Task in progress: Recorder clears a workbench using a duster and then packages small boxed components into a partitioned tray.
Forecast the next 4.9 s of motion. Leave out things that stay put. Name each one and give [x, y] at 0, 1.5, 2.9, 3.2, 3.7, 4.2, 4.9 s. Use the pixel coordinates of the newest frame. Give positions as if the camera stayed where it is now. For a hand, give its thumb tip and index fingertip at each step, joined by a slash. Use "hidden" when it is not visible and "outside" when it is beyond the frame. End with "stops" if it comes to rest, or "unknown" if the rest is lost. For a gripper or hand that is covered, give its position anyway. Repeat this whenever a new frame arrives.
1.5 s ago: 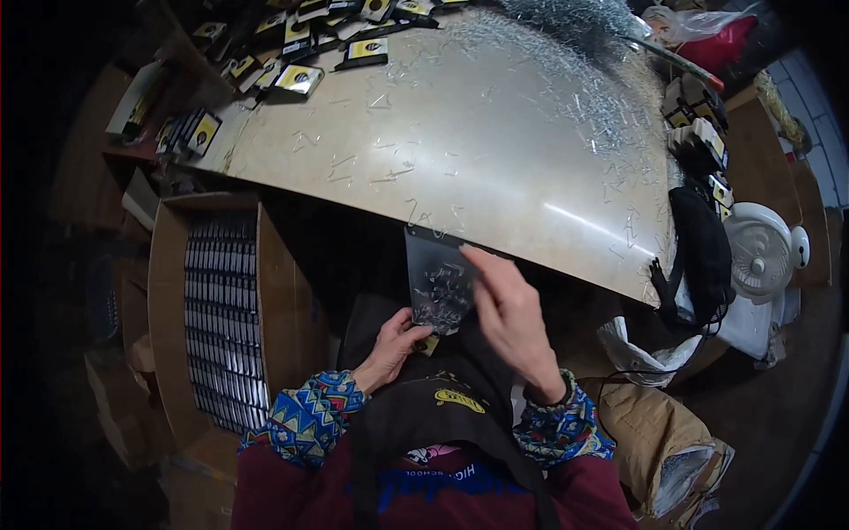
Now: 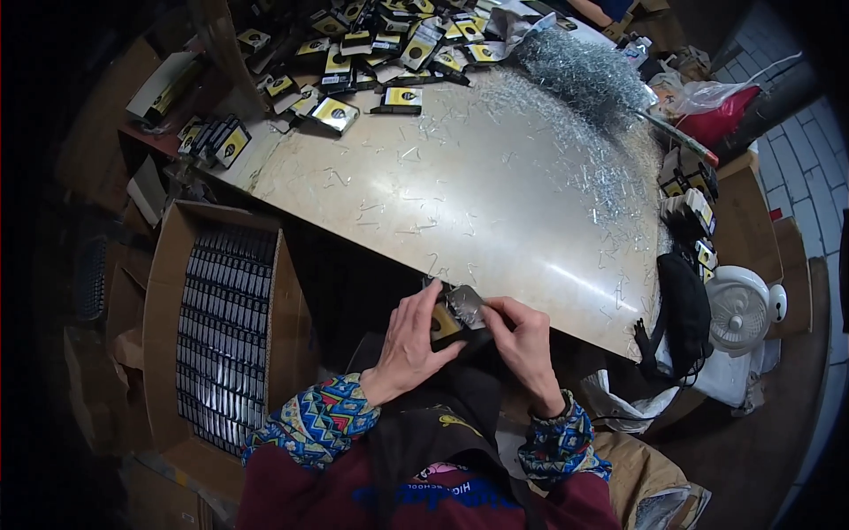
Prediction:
small black and yellow box: [448, 319] [453, 322] [438, 316] [446, 319] [448, 324] [544, 275] [244, 153]
left hand: [454, 345]/[439, 284] [468, 343]/[460, 295] [449, 327]/[437, 299] [457, 333]/[440, 302] [463, 333]/[447, 301] [484, 301]/[470, 253] [340, 91]/[332, 108]
right hand: [488, 310]/[487, 302] [463, 337]/[468, 316] [451, 330]/[458, 315] [459, 327]/[463, 310] [466, 326]/[469, 313] [550, 291]/[555, 272] [554, 173]/[561, 156]

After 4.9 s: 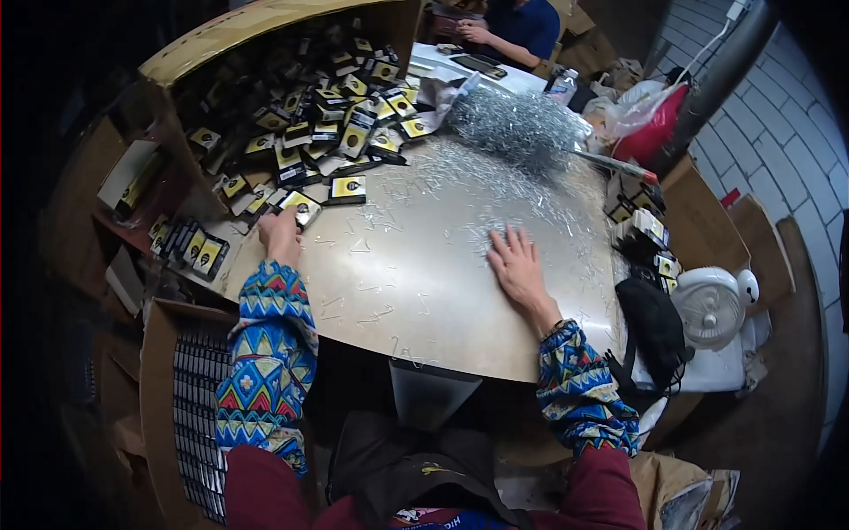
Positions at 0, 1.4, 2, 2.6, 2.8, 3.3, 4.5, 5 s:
small black and yellow box: [300, 209] [416, 444] [391, 452] [415, 419] [413, 413] [416, 413] [411, 417] [416, 412]
left hand: [294, 202]/[290, 219] [425, 456]/[411, 431] [405, 460]/[385, 428] [422, 438]/[396, 393] [419, 431]/[397, 394] [425, 427]/[400, 393] [420, 424]/[397, 393] [424, 423]/[403, 390]
right hand: [499, 250]/[505, 231] [447, 422]/[433, 411] [433, 438]/[426, 426] [445, 405]/[443, 399] [438, 411]/[439, 398] [424, 420]/[424, 403] stops

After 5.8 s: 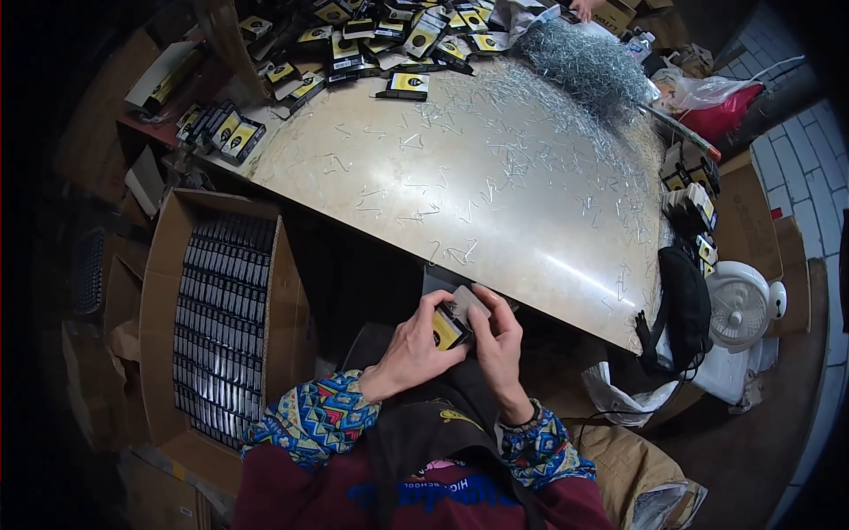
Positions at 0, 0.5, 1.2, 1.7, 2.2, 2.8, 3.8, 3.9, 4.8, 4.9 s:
small black and yellow box: [450, 326] [448, 326] [437, 321] [440, 320] [449, 307] [262, 160] [236, 144] stops
small black and yellow box: [407, 86] [407, 86] [407, 86] [407, 86] [407, 86] [407, 86] [408, 70] [441, 84] [426, 146] [369, 251]
left hand: [469, 349]/[446, 296] [462, 349]/[448, 296] [447, 332]/[433, 288] [444, 335]/[436, 293] [458, 322]/[440, 271] [234, 152]/[219, 160] [394, 77]/[421, 46] [419, 87]/[455, 73] [417, 127]/[426, 125] [359, 215]/[375, 206]
right hand: [468, 311]/[476, 285] [476, 299]/[476, 281] [457, 325]/[453, 307] [455, 318]/[455, 305] [469, 314]/[470, 295] [496, 299]/[500, 274] [554, 147]/[560, 129] [584, 138]/[593, 124] [493, 164]/[492, 139] [505, 164]/[507, 139]

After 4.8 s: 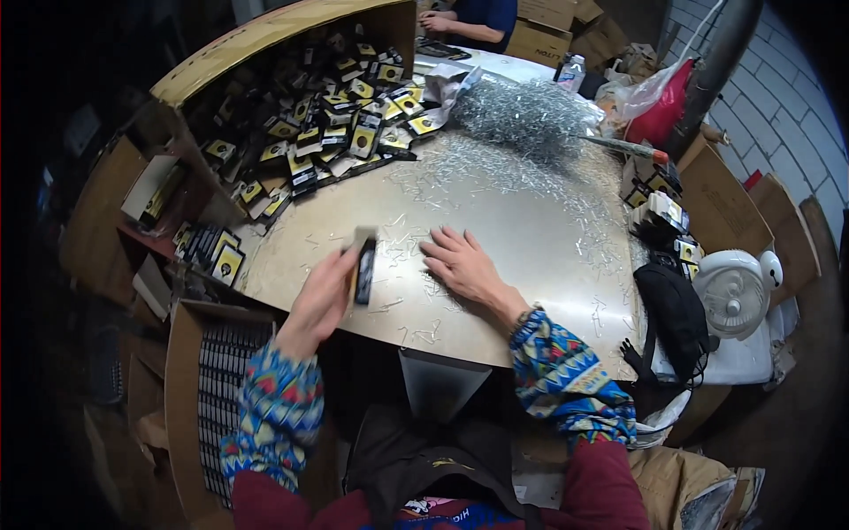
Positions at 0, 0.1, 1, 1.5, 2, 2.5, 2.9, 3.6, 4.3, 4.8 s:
small black and yellow box: [362, 269] [339, 357] [422, 434] [396, 438] [404, 418] [418, 392] [426, 379] [420, 382] stops
left hand: [351, 256]/[361, 249] [325, 331]/[338, 321] [436, 447]/[416, 422] [411, 449]/[391, 413] [417, 419]/[398, 384] [429, 421]/[396, 368] [432, 403]/[408, 354] [429, 399]/[406, 359] [428, 396]/[399, 353] [424, 393]/[407, 359]
right hand: [431, 263]/[429, 238] [438, 262]/[438, 237] [437, 412]/[423, 399] [428, 421]/[421, 407] [413, 415]/[412, 405] [447, 379]/[448, 370] [456, 361]/[455, 355] [436, 375]/[436, 358] [434, 381]/[437, 367] [424, 382]/[424, 368]

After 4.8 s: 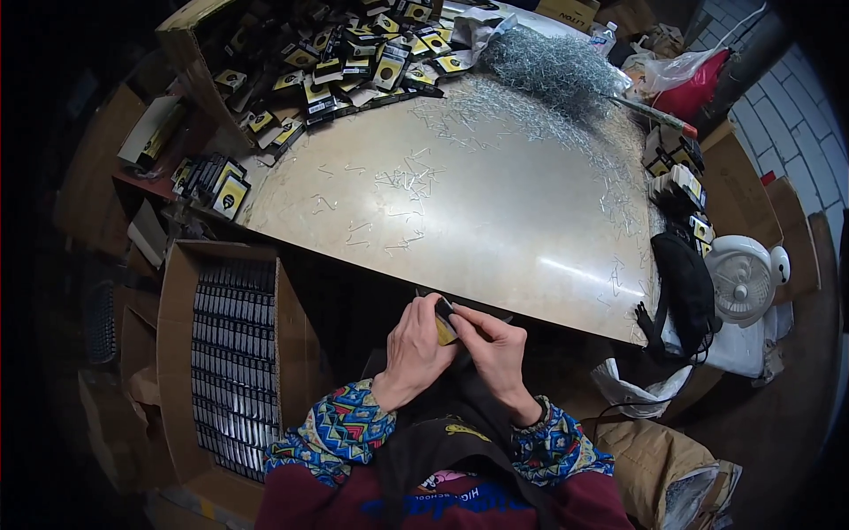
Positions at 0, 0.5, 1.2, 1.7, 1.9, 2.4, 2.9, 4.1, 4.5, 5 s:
small black and yellow box: [444, 322] [438, 323] [499, 285] [370, 234] [324, 216] [255, 189] stops
small black and yellow box: [284, 136] [284, 136] [284, 136] [284, 136] [292, 127] [319, 150] [392, 202] [432, 388] [427, 376] [410, 372]
left hand: [451, 335]/[437, 294] [448, 328]/[431, 304] [459, 288]/[450, 252] [284, 142]/[279, 127] [292, 131]/[280, 116] [327, 143]/[308, 116] [392, 197]/[395, 188] [438, 395]/[425, 369] [437, 388]/[420, 368] [421, 383]/[408, 352]
right hand: [456, 320]/[457, 305] [447, 324]/[449, 310] [520, 278]/[517, 260] [394, 145]/[395, 122] [460, 126]/[464, 110] [554, 200]/[558, 178] [527, 226]/[540, 196] [474, 348]/[455, 333] [439, 389]/[429, 368] [442, 371]/[436, 354]

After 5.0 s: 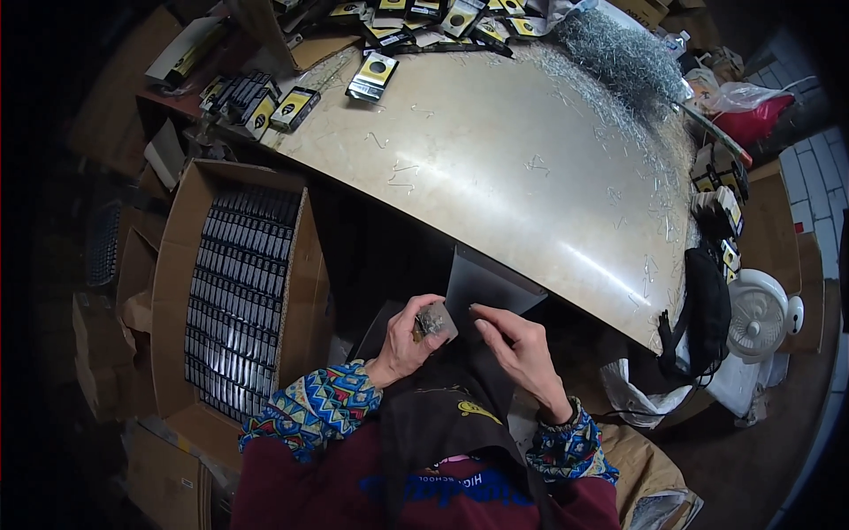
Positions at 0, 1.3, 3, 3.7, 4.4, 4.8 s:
small black and yellow box: [431, 323] [482, 279] [492, 288] [372, 185] [276, 107] [276, 107]
small black and yellow box: [373, 76] [373, 76] [373, 76] [373, 76] [430, 98] [395, 211]
bunch of metal clips: hidden hidden hidden hidden [592, 134] [590, 156]
left hand: [451, 337]/[440, 300] [497, 301]/[485, 246] [484, 280]/[471, 244] [312, 76]/[333, 39] [470, 78]/[462, 72] [433, 149]/[443, 155]
right hand: [479, 326]/[475, 306] [500, 275]/[506, 259] [516, 291]/[513, 274] [583, 203]/[584, 185] [606, 150]/[606, 132] [608, 163]/[608, 144]

